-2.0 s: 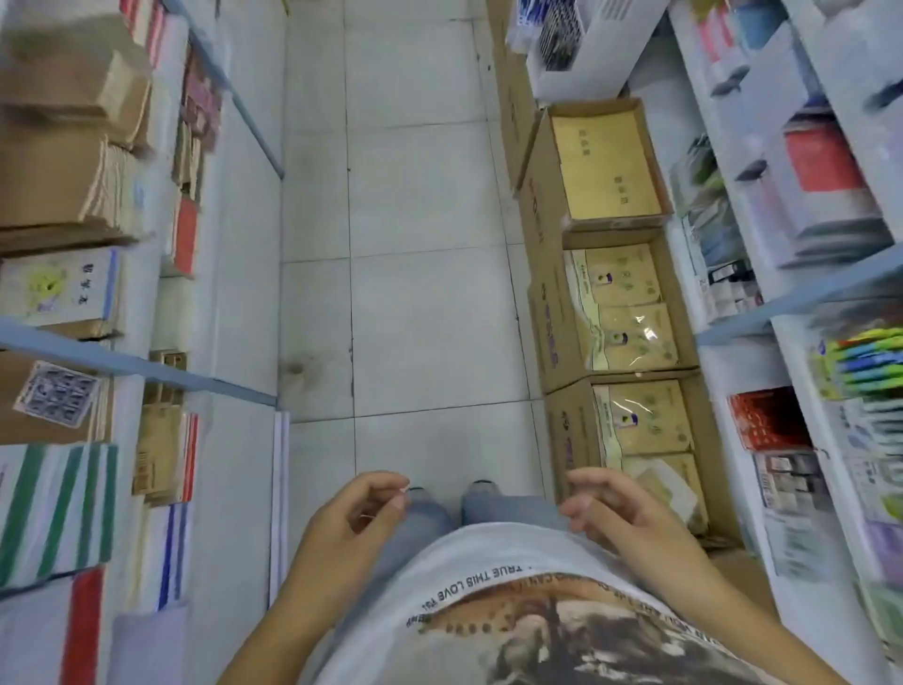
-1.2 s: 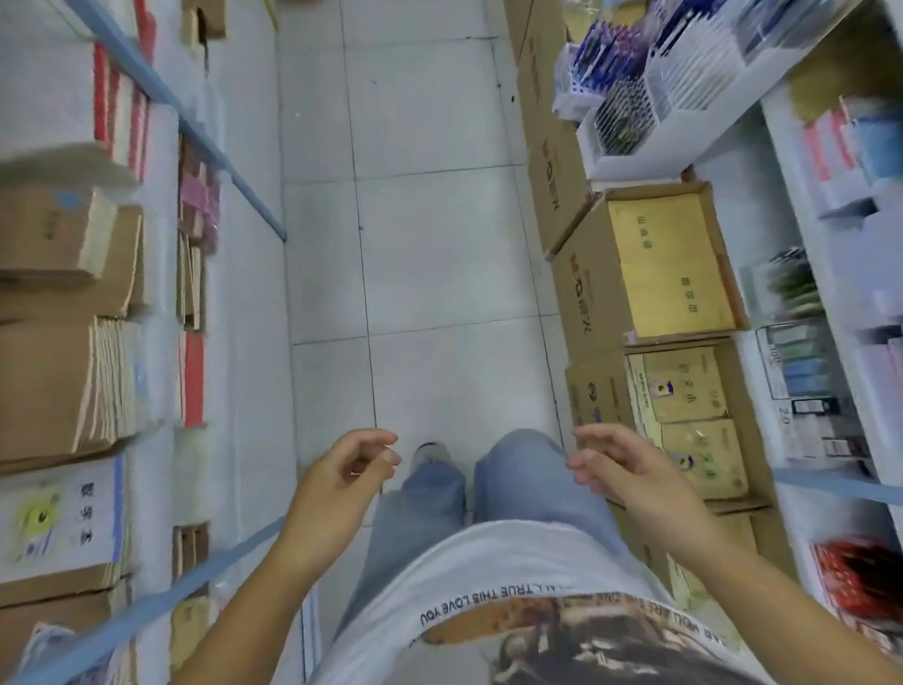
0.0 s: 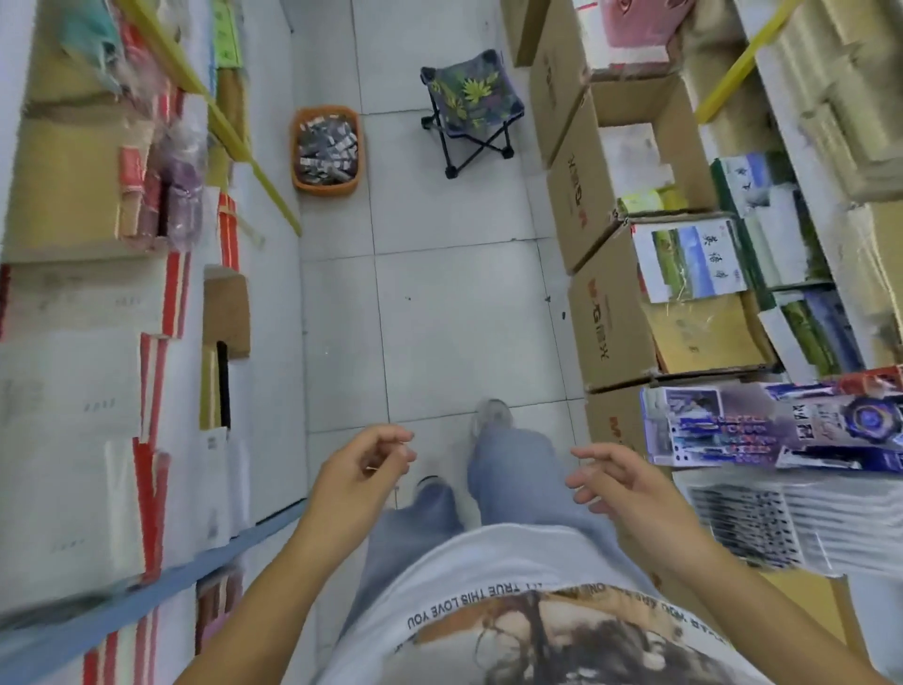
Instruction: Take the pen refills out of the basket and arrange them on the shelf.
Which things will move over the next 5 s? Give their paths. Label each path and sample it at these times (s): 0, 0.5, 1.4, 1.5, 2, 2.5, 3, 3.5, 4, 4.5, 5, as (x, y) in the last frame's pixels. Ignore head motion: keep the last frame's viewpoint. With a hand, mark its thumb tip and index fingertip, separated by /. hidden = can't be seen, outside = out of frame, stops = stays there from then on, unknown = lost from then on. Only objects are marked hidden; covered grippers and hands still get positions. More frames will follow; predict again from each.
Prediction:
pencil lead refill case: hidden hidden hidden hidden hidden hidden hidden hidden hidden (283, 85) (285, 32)
left hand: (403, 453)/(411, 440) (368, 158)/(373, 145) outside outside outside (288, 48)/(285, 45) (331, 149)/(328, 164) (337, 163)/(329, 176) (329, 164)/(320, 170) (314, 128)/(307, 122) (285, 48)/(284, 55)
right hand: (588, 478)/(573, 458) (519, 120)/(505, 111) outside outside outside outside (319, 135)/(307, 137) (328, 147)/(308, 143) (326, 142)/(318, 142) (294, 94)/(288, 88) (292, 47)/(290, 38)

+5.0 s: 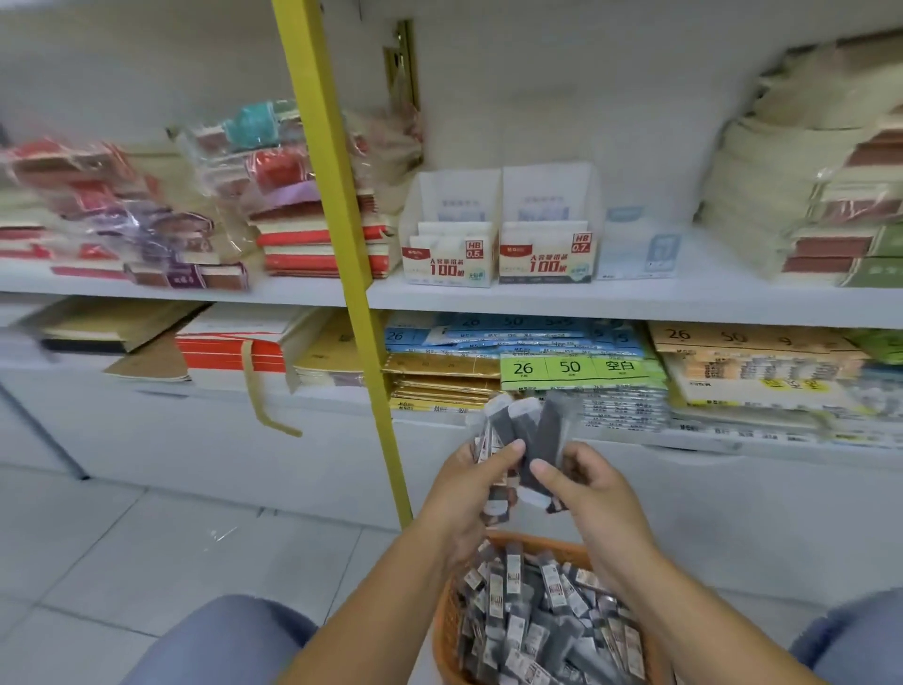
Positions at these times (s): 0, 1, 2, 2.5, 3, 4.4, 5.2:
pencil lead refill case: (550, 441) (495, 324) (452, 149) (434, 205) (411, 180) hidden hidden
pencil lead refill case: (525, 445) (435, 352) (393, 278) (392, 264) (415, 260) (432, 203) (409, 183)
pencil lead refill case: hidden hidden (372, 246) (375, 236) (394, 227) (386, 252) (414, 236)
pencil lead refill case: hidden hidden hidden hidden hidden (363, 238) (386, 239)
pencil lead refill case: hidden (394, 324) (345, 258) (347, 247) (363, 242) (346, 252) (366, 252)
left hand: (526, 446)/(519, 447) (431, 314)/(428, 299) (383, 246)/(376, 233) (387, 239)/(379, 224) (402, 229)/(403, 220) (383, 239)/(381, 236) (386, 231)/(405, 240)
right hand: (531, 462)/(539, 452) (491, 371)/(488, 322) (462, 132)/(456, 107) (428, 181)/(432, 162) (421, 217)/(407, 192) (433, 182)/(424, 170) (420, 194)/(418, 183)

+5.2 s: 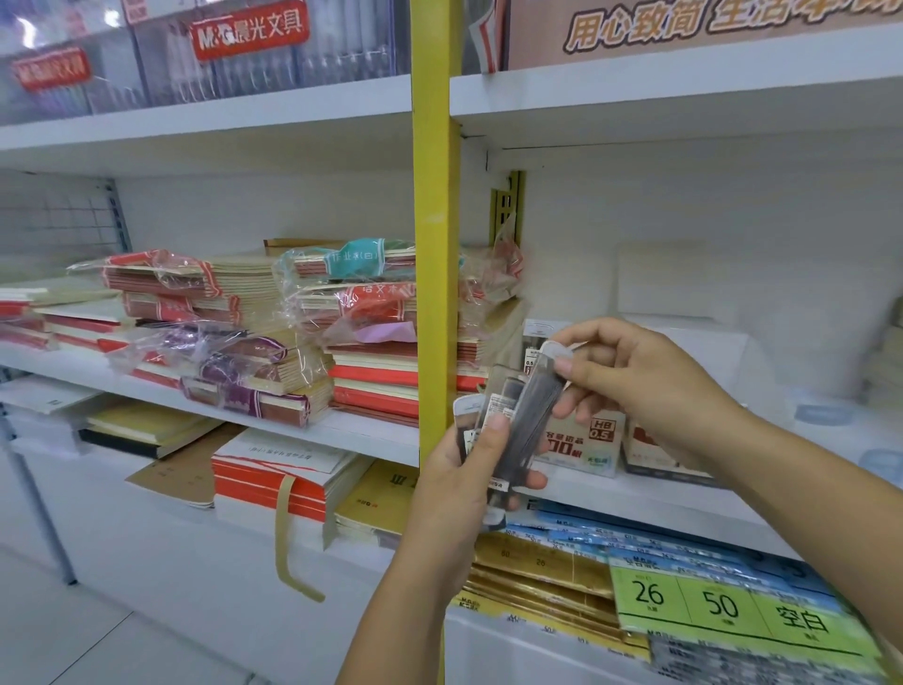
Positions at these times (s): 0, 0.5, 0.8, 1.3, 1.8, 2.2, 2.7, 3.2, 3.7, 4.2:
pencil lead refill case: (532, 412) (541, 410) (575, 316) (536, 353) stops
pencil lead refill case: (498, 414) (486, 418) (485, 414) (487, 419) (525, 423) (539, 430) (587, 335) (571, 353) stops
pencil lead refill case: hidden hidden hidden (467, 414) (494, 415) (459, 408) (480, 403) (483, 405) (511, 412) (535, 409)
pencil lead refill case: (470, 428) (455, 424) (452, 425) (447, 421) (468, 425) (433, 420) (450, 420) (450, 424) (472, 428) (452, 427)
left hand: (506, 411)/(517, 413) (535, 447)/(504, 413) (496, 422)/(504, 421) (492, 418)/(494, 404) (526, 429)/(517, 410) (495, 415)/(487, 410) (481, 403)/(499, 413) (481, 408)/(487, 399) (512, 413)/(513, 403) (499, 421)/(499, 407)
right hand: (550, 365)/(547, 350) (552, 372)/(549, 351) (597, 280)/(610, 258) (535, 336)/(536, 323) (538, 381)/(529, 356) (562, 431)/(568, 410) (576, 338)/(582, 264) (566, 348)/(564, 313) (571, 322)/(556, 311) (573, 399)/(572, 387)

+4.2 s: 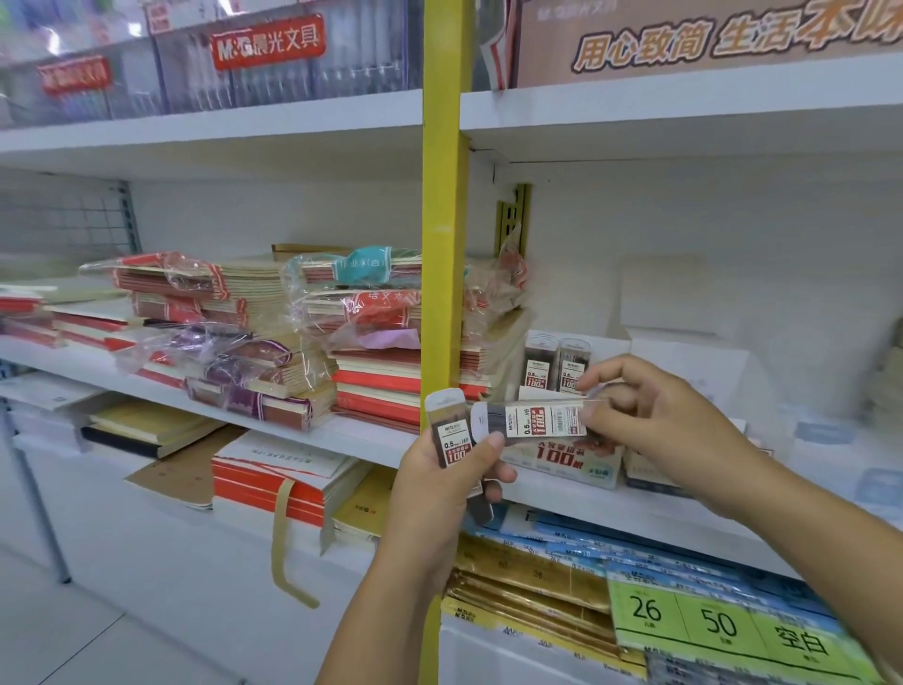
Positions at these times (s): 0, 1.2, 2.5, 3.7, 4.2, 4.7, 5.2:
pencil lead refill case: (536, 419) (573, 370) (572, 382) hidden hidden hidden hidden
pencil lead refill case: (453, 435) (485, 432) (588, 338) hidden hidden hidden hidden
left hand: (500, 430)/(500, 416) (492, 420)/(509, 408) (543, 445)/(526, 384) outside outside outside outside
right hand: (574, 410)/(573, 398) (566, 351)/(554, 329) (596, 315)/(590, 295) outside outside outside outside

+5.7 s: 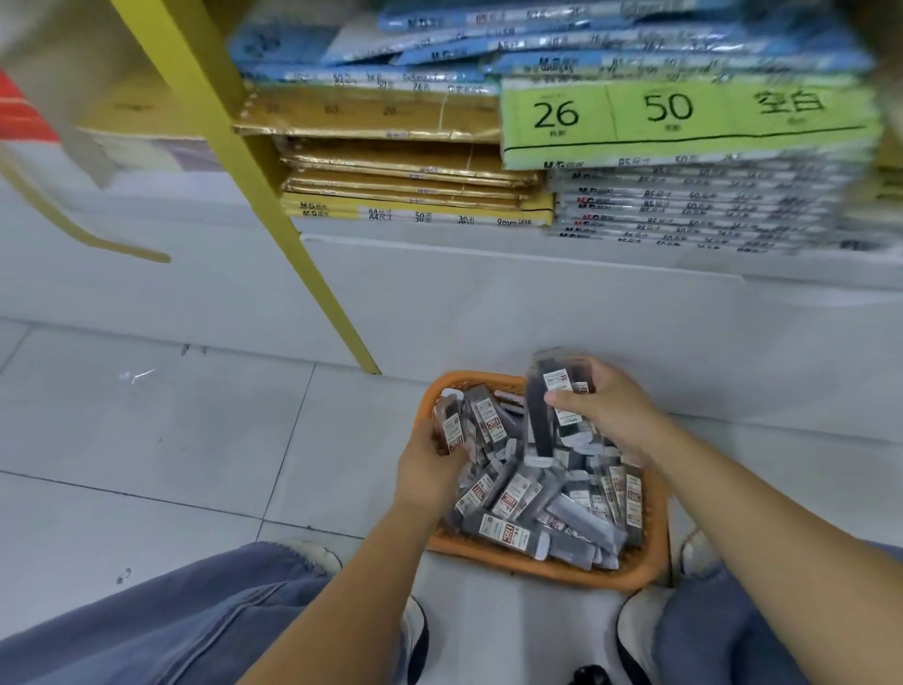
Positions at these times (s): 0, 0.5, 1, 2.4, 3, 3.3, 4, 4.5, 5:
pencil lead refill case: (562, 400) (593, 288) outside hidden hidden hidden hidden hidden hidden
pencil lead refill case: hidden (543, 336) outside outside outside outside hidden outside hidden
left hand: (465, 444)/(458, 427) (593, 338)/(573, 311) (571, 42)/outside outside outside outside unknown
right hand: (543, 394)/(551, 372) (566, 285)/(559, 229) outside unknown

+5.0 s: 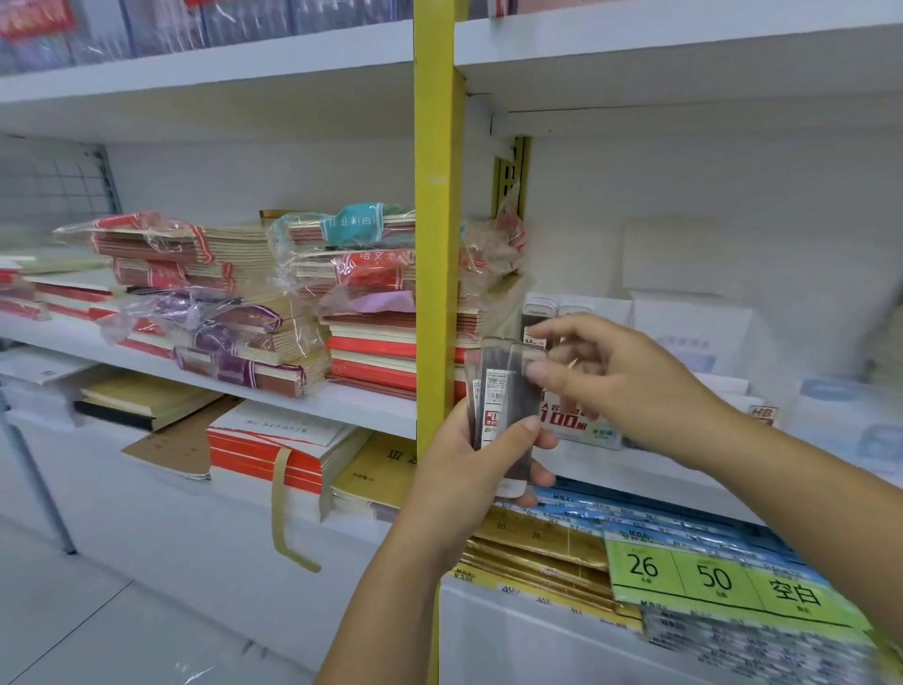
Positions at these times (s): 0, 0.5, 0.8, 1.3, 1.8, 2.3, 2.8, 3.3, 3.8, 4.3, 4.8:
pencil lead refill case: (519, 412) (566, 426) (575, 440) (636, 297) (607, 338) (609, 338) (611, 339) (611, 339) hidden hidden hidden
pencil lead refill case: (494, 403) (481, 415) (468, 408) (485, 387) (512, 394) (556, 401) (571, 425) (632, 279) (609, 337) (615, 326) (615, 326)
pencil lead refill case: hidden hidden hidden hidden (490, 398) (523, 397) (482, 386) (484, 385) (511, 390) (549, 400) (578, 427)
left hand: (535, 417)/(537, 400) (544, 440)/(520, 410) (525, 420)/(497, 394) (496, 387)/(500, 399) (521, 397)/(520, 385) (552, 410)/(550, 396) (522, 401)/(518, 388) (494, 397)/(505, 386) (514, 408)/(513, 394) (517, 419)/(515, 391) (530, 393)/(530, 361)
right hand: (529, 366)/(522, 333) (582, 399)/(585, 382) (586, 436)/(586, 407) (630, 302)/(636, 223) (603, 310)/(607, 302) (558, 371)/(548, 324) (577, 412)/(587, 401) (627, 280)/(659, 218) (614, 298)/(609, 289) (584, 385)/(588, 371) (568, 411)/(535, 329)

